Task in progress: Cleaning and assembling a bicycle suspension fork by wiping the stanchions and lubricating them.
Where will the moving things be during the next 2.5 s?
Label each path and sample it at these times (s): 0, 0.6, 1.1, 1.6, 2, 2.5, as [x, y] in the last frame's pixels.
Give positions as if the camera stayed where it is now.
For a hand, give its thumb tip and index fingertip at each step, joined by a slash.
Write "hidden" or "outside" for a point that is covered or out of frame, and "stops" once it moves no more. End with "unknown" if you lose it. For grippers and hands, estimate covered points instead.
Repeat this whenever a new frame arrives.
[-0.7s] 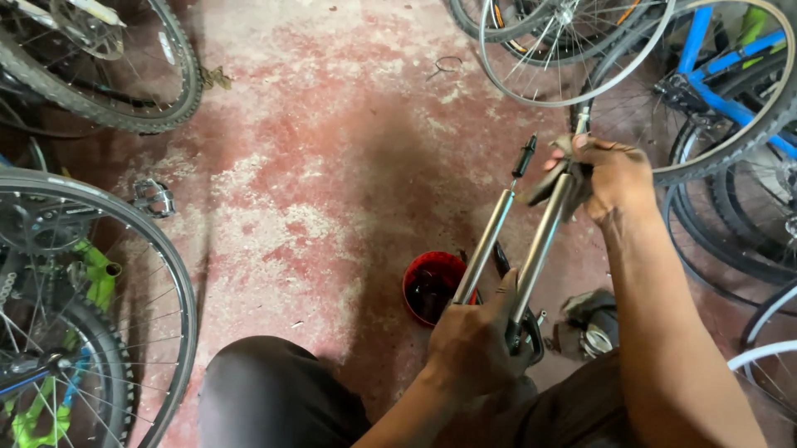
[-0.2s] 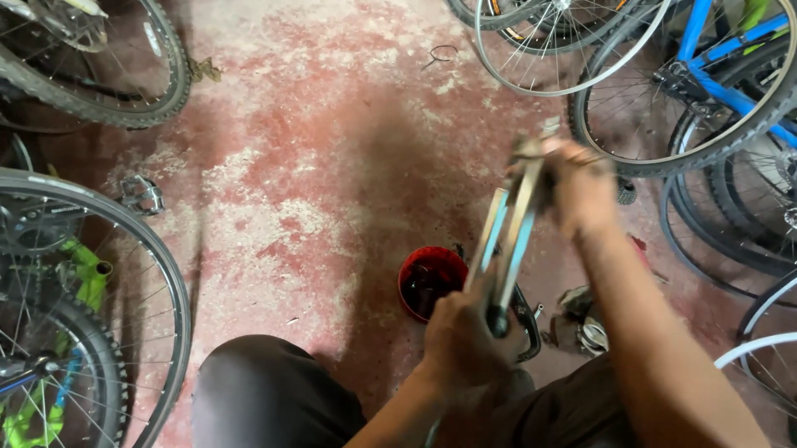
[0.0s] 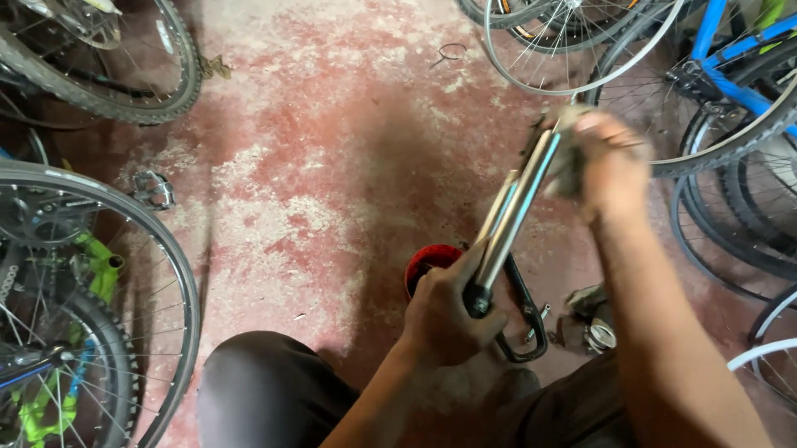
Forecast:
suspension fork upper with silver stanchions: [486, 264] [420, 262] [424, 207] [418, 183] [339, 181] [366, 176]
dirty grey-brown rag: [568, 159] [481, 222] [467, 207] [462, 230] [483, 258] [431, 185]
left hand: [496, 311]/[500, 233] [418, 221]/[416, 221] [374, 147]/[401, 165] [469, 179]/[481, 162] [332, 100]/[374, 131] [393, 139]/[433, 146]
right hand: [585, 122]/[576, 118] [478, 238]/[460, 218] [429, 237]/[449, 230] [446, 225]/[463, 228] [467, 250]/[467, 256] [451, 225]/[440, 178]

